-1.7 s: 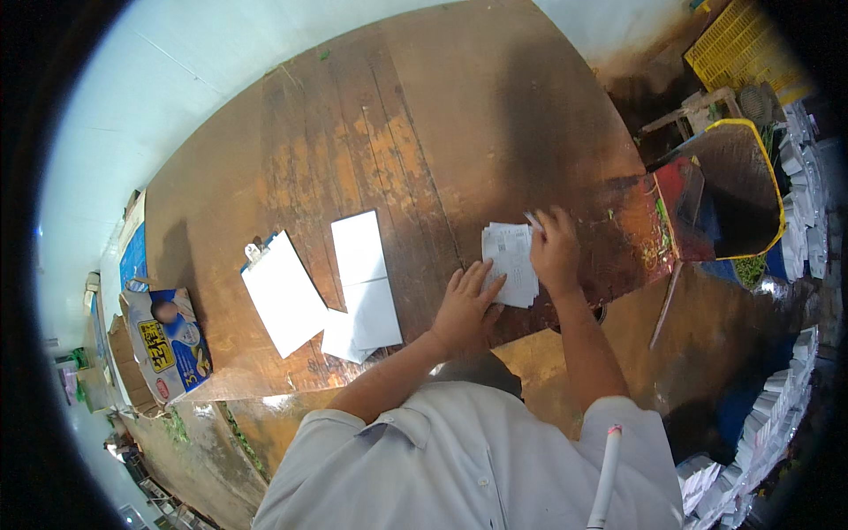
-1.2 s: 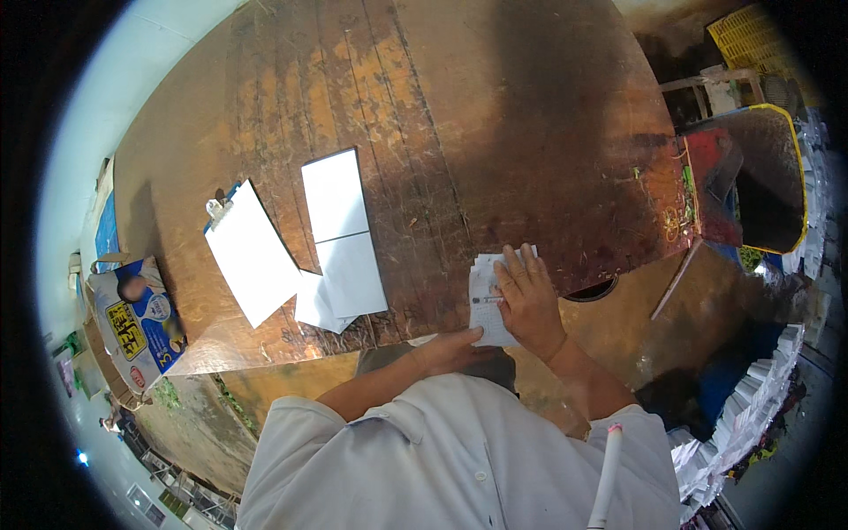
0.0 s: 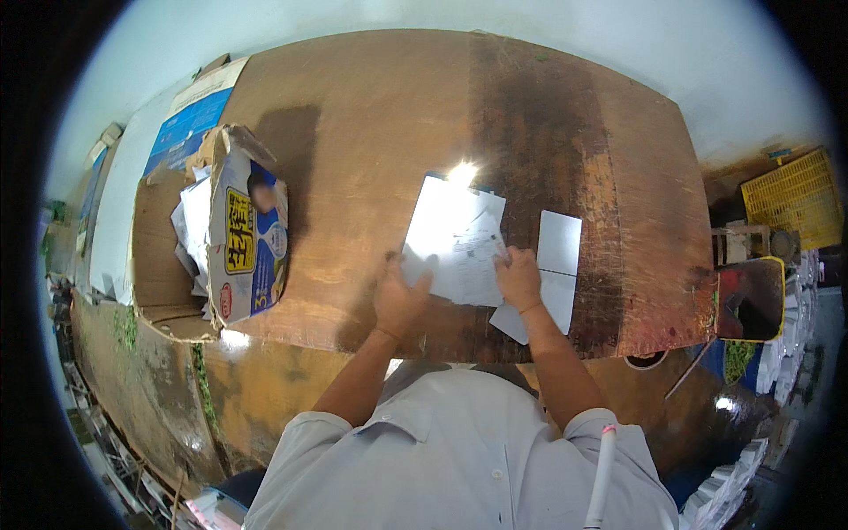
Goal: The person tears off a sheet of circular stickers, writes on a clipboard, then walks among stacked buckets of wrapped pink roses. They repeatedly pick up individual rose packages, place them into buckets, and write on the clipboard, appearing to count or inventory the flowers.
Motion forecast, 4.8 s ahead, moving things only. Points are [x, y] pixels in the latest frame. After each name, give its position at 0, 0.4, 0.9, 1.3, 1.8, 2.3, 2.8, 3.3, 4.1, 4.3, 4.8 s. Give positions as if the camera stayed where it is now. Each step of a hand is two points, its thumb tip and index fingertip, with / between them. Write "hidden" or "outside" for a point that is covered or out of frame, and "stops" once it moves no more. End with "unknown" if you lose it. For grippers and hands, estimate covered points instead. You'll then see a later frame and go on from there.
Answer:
stack of paper slips: [464, 248] [464, 258] [516, 361] [670, 406] [739, 459] [732, 455] [751, 438] [765, 424] [788, 403] [790, 401] [791, 390]
white pen: [501, 246] [477, 250] [532, 352] [670, 443] [733, 481] [730, 467] [752, 449] [766, 432] [787, 408] [789, 404] [791, 393]
blue clipboard with white paper: [448, 232] [447, 236] [385, 314] [419, 328] [735, 403] [735, 450] [754, 436] [767, 423] [788, 401] [789, 396] [792, 386]
left hand: [426, 264]/[400, 250] [430, 252]/[416, 242] [358, 341]/[352, 334] [400, 348]/[384, 327] [730, 403]/[732, 396] [735, 442]/[731, 442] [751, 433]/[749, 429] [767, 420]/[766, 417] [786, 400]/[783, 399] [786, 395]/[784, 393] [790, 385]/[789, 383]
right hand: [496, 259]/[505, 257] [478, 268]/[483, 262] [530, 368]/[527, 362] [676, 412]/[671, 405] [737, 467]/[735, 465] [732, 463]/[729, 465] [753, 443]/[752, 443] [767, 429]/[765, 428] [788, 407]/[787, 410] [789, 403]/[788, 405] [792, 391]/[790, 393]

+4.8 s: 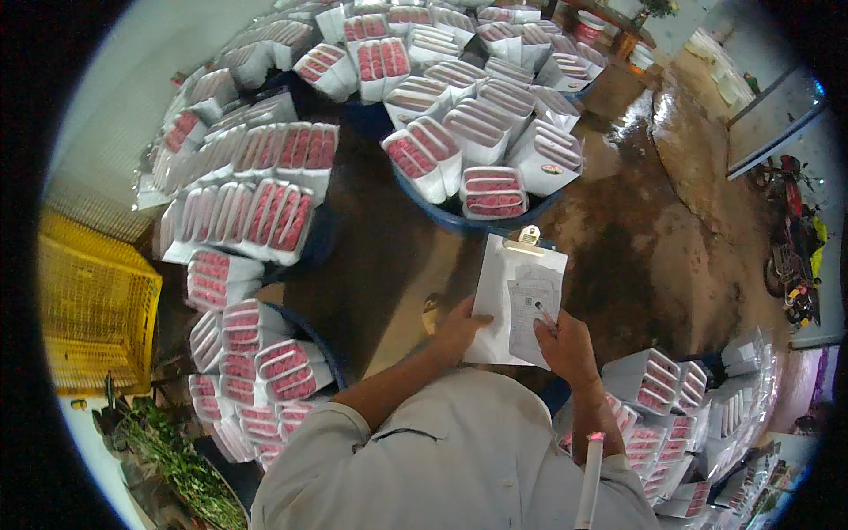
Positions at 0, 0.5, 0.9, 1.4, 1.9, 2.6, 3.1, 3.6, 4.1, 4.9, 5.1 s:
stack of paper slips: [533, 311] [534, 223] [534, 165] [507, 180] [422, 245] [394, 269] [413, 225] [345, 290] [366, 311] [370, 341] [371, 350]
white pen: [546, 318] [539, 232] [541, 174] [535, 162] [434, 239] [463, 249] hidden hidden hidden hidden hidden
blue clipboard with white paper: [515, 299] [516, 224] [519, 170] [500, 175] [418, 233] [395, 253] [412, 206] [357, 283] [365, 301] [370, 333] [372, 342]
left hand: [489, 320]/[492, 301] [492, 249]/[495, 234] [508, 189]/[500, 189] [477, 193]/[468, 196] [421, 252]/[410, 248] [390, 272]/[388, 270] [407, 225]/[400, 222] [361, 304]/[348, 307] [377, 319]/[361, 321] [378, 347]/[360, 353] [377, 353]/[359, 361]
right hand: [536, 322]/[541, 326] [541, 235]/[551, 242] [542, 178]/[549, 179] [521, 172]/[525, 184] [435, 244]/[440, 249] [459, 237]/[462, 243] [438, 256]/[429, 254] [493, 213]/[491, 208] [493, 215]/[490, 210] [483, 216]/[484, 214] [483, 220]/[485, 221]

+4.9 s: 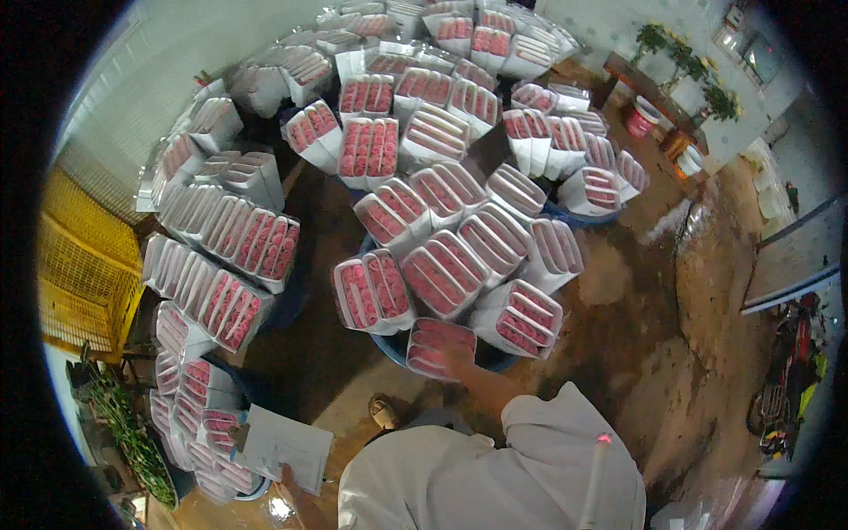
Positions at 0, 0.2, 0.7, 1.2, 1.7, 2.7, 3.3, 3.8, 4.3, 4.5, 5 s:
stack of paper slips: [284, 454] [284, 460] [282, 453] [289, 467] [307, 488] [324, 489] [327, 509] [313, 503] [329, 519] [332, 518] [371, 518]
white pen: hidden hidden hidden hidden hidden [364, 502] [367, 517] [351, 516] [364, 523] [367, 520] [397, 509]
blue clipboard with white paper: [285, 448] [286, 454] [285, 448] [289, 458] [308, 481] [318, 484] [323, 503] [311, 497] [324, 514] [327, 515] [366, 516]
left hand: [286, 465]/[275, 458] [285, 468]/[274, 462] [284, 465]/[276, 458] [289, 474]/[281, 469] [307, 493]/[300, 488] [327, 495]/[323, 496] [328, 512]/[325, 511] [314, 507]/[309, 504] [327, 521]/[324, 521] [334, 522]/[331, 522] [373, 521]/[373, 522]
right hand: [438, 350]/[440, 349] [438, 352]/[441, 352] [433, 356]/[435, 351] [449, 352]/[450, 349] [454, 350]/[457, 347] [465, 335]/[475, 330] [471, 337]/[475, 334] [468, 337]/[474, 335] [471, 332]/[481, 318] [462, 327]/[463, 310] [353, 374]/[355, 369]

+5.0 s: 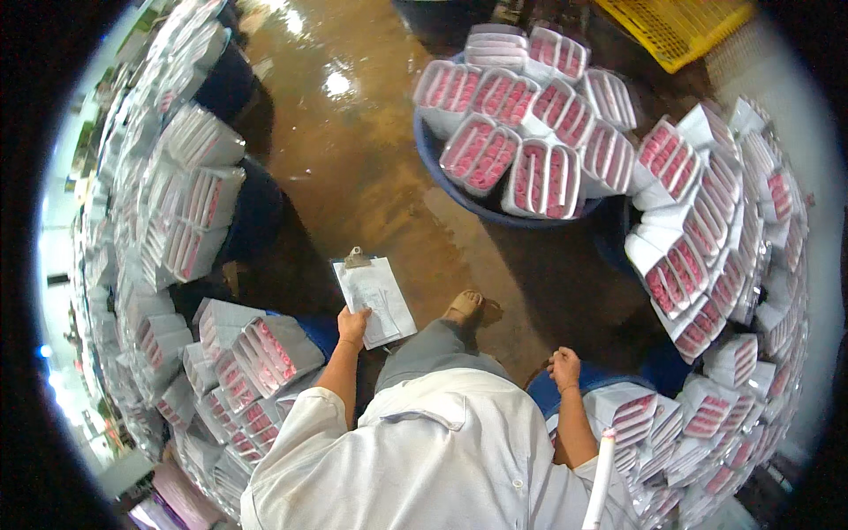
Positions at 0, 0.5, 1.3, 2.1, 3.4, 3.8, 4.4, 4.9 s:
stack of paper slips: [372, 307] [366, 324] [387, 309] [411, 274] [369, 341] [371, 343] [347, 371] [354, 333]
white pen: [386, 348] [389, 361] [403, 355] [414, 318] hidden hidden hidden hidden
blue clipboard with white paper: [375, 301] [368, 317] [392, 304] [418, 268] [371, 331] [375, 335] [351, 362] [360, 325]
blue tub of wrapped pink roses: [523, 130] [523, 130] [523, 130] [523, 130] [533, 159] [536, 197] [530, 258] [531, 258]
left hand: [368, 311]/[364, 304] [365, 327]/[359, 320] [387, 315]/[382, 306] [411, 276]/[406, 269] [364, 347]/[358, 336] [369, 352]/[362, 338] [345, 378]/[337, 367] [350, 341]/[345, 329]
right hand: [554, 354]/[555, 351] [533, 319]/[532, 318] [556, 401]/[552, 404] [561, 405]/[556, 409] [497, 239]/[500, 239] [518, 286]/[522, 285] [560, 334]/[563, 327] [480, 354]/[482, 351]

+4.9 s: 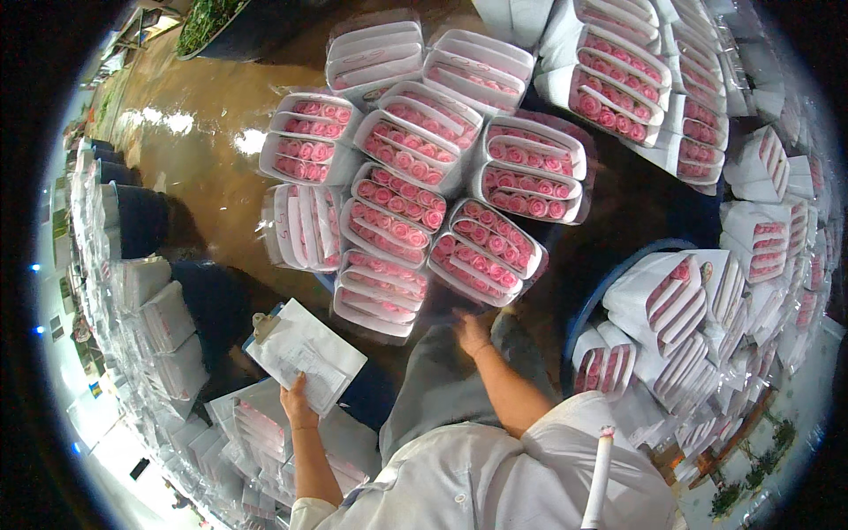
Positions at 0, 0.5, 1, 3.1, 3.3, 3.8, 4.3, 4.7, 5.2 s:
stack of paper slips: [305, 366] [305, 402] [348, 439] [390, 372] [421, 412] [366, 407] [356, 426] [420, 463] outside
blue clipboard with white paper: [306, 355] [304, 391] [345, 429] [406, 356] [433, 396] [366, 395] [359, 421] [412, 459] outside
blue tub of wrapped pink roses: [417, 179] [438, 199] [458, 217] [460, 228] stops
left hand: [302, 377]/[297, 367] [306, 414]/[296, 402] [348, 449]/[338, 439] [386, 414]/[354, 347] [410, 456]/[397, 386] [360, 430]/[344, 399] [364, 436]/[361, 427] [427, 474]/[419, 459] outside
right hand: [456, 310]/[462, 304] [484, 297]/[492, 290] [549, 273]/[559, 267] [548, 393]/[538, 399] [562, 393]/[555, 395] [579, 393]/[574, 390] [574, 417]/[572, 413] [568, 370]/[564, 360] [466, 387]/[464, 378]

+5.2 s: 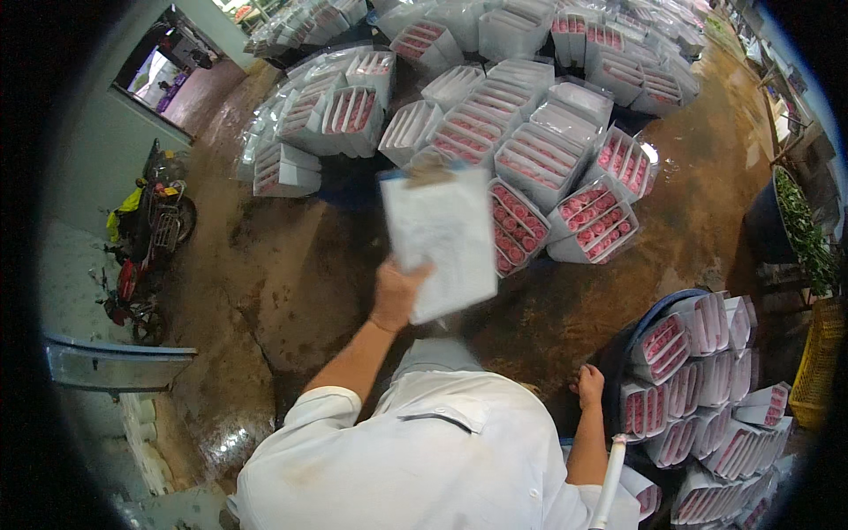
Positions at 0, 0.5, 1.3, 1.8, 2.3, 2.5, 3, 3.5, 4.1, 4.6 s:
stack of paper slips: [431, 254] [305, 206] [297, 161] [266, 143] [213, 173] [198, 176] [196, 185] [214, 191] [216, 156] [224, 153]
white pen: hidden [312, 249] [292, 200] [265, 179] [223, 202] [210, 201] [212, 210] [229, 215] [231, 188] [227, 188]
blue clipboard with white paper: [440, 240] [308, 195] [304, 151] [274, 130] [218, 162] [201, 165] [196, 177] [216, 184] [221, 148] [229, 147]
left hand: [429, 269]/[427, 258] [300, 211]/[299, 207] [289, 164]/[293, 154] [257, 144]/[262, 135] [207, 175]/[211, 167] [194, 177]/[197, 170] [191, 185]/[193, 181] [210, 194]/[214, 186] [208, 163]/[211, 153] [217, 154]/[222, 148]
right hand: [581, 366]/[580, 363] [464, 296]/[476, 293] unknown

